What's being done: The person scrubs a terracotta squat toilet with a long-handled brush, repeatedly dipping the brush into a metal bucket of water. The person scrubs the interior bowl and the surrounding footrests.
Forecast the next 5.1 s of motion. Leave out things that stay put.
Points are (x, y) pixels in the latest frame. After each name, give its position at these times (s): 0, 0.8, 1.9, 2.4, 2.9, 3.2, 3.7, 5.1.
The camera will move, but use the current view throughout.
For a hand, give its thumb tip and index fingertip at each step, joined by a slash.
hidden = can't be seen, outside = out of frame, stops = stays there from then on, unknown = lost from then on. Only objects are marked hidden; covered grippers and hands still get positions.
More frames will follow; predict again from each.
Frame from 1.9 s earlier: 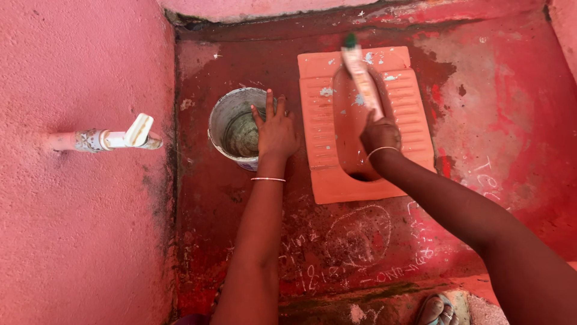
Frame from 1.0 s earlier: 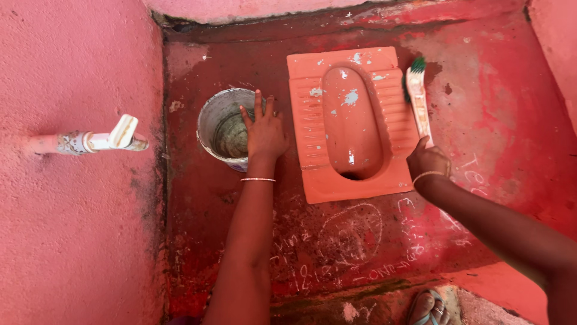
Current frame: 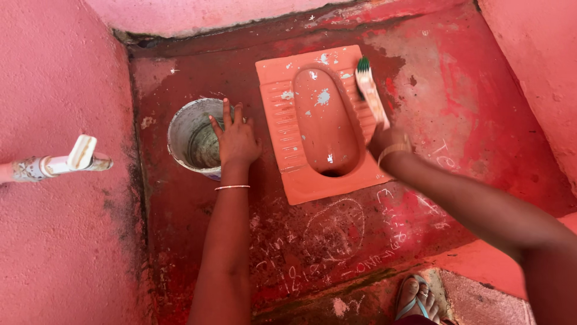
long-handled pink toilet brush with green bristles: (372, 97) (379, 101) (377, 87) (378, 96) (372, 91) (380, 109) (364, 95) (380, 104)
right hand: (378, 128)/(387, 128) (397, 145)/(394, 136) (402, 140)/(393, 109) (414, 121)/(410, 117) (386, 131)/(383, 128) (426, 130)/(411, 125) (391, 118)/(387, 116) (407, 149)/(401, 124)

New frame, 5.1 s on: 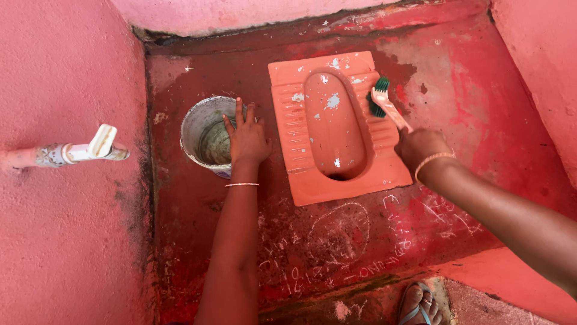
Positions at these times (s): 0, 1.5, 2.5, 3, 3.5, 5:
long-handled pink toilet brush with green bristles: (390, 109) (406, 88) (407, 113) (411, 99) (395, 89) (307, 96)
right hand: (416, 155)/(410, 130) (440, 119)/(434, 107) (442, 139)/(439, 136) (450, 119)/(441, 114) (412, 120)/(416, 113) (348, 149)/(334, 119)

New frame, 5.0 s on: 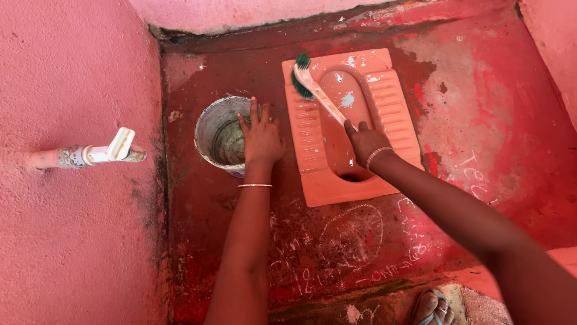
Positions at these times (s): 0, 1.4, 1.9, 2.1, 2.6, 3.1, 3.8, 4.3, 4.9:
long-handled pink toilet brush with green bristles: (322, 97) (337, 155) (317, 99) (326, 138) (316, 107) (340, 168) (324, 94) (354, 162) (345, 109)
right hand: (363, 150)/(348, 120) (381, 210)/(366, 184) (345, 154)/(342, 126) (362, 195)/(355, 175) (346, 155)/(340, 137) (396, 230)/(377, 202) (363, 145)/(352, 118) (390, 212)/(386, 184) (364, 149)/(364, 127)

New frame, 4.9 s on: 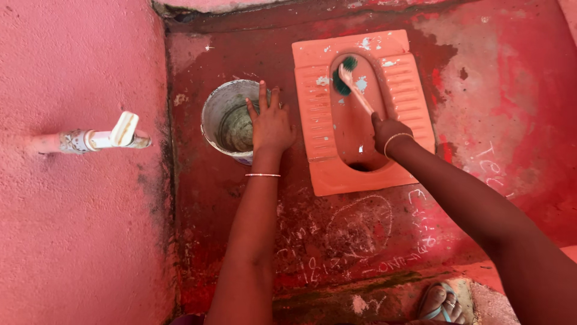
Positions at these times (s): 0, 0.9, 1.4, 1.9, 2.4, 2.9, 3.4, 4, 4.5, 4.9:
long-handled pink toilet brush with green bristles: (358, 94) (364, 133) (371, 130) (389, 137) (370, 111) (382, 151) (370, 93) (364, 156) (364, 101) (362, 144)
right hand: (376, 137)/(377, 114) (370, 167)/(361, 141) (389, 187)/(384, 174) (408, 188)/(398, 162) (384, 165)/(372, 141) (407, 201)/(394, 179) (384, 126)/(394, 114) (404, 196)/(404, 180) (390, 140)/(391, 123) (393, 181)/(387, 161)

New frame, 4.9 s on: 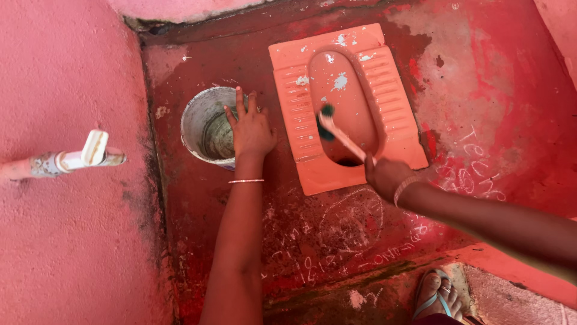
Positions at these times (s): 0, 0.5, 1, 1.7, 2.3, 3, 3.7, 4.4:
long-handled pink toilet brush with green bristles: (345, 140) (345, 87) (354, 150) (364, 118) (347, 88) (369, 163) (336, 93) (344, 132)
right hand: (379, 174)/(372, 154) (370, 124)/(368, 108) (382, 193)/(373, 175) (374, 159)/(372, 142) (370, 127)/(355, 110) (425, 187)/(412, 164) (347, 133)/(355, 110) (384, 178)/(372, 152)

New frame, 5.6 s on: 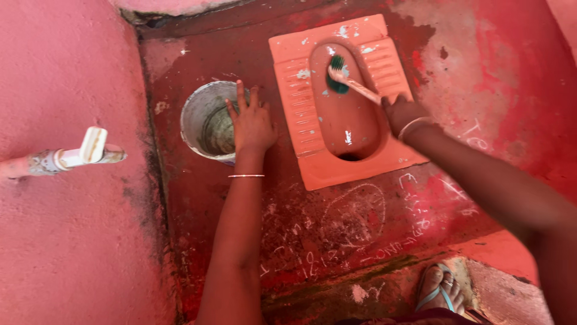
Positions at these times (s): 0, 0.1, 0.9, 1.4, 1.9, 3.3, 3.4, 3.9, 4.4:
long-handled pink toilet brush with green bristles: (356, 87) (380, 86) (418, 76) (415, 112) (413, 127) (332, 63) (299, 74) (405, 46) (308, 71)
right hand: (392, 114)/(387, 98) (425, 123)/(415, 98) (465, 115)/(459, 100) (441, 156)/(437, 147) (426, 187)/(424, 158) (348, 103)/(345, 88) (320, 107)/(336, 118) (405, 78)/(415, 88) (342, 116)/(328, 95)

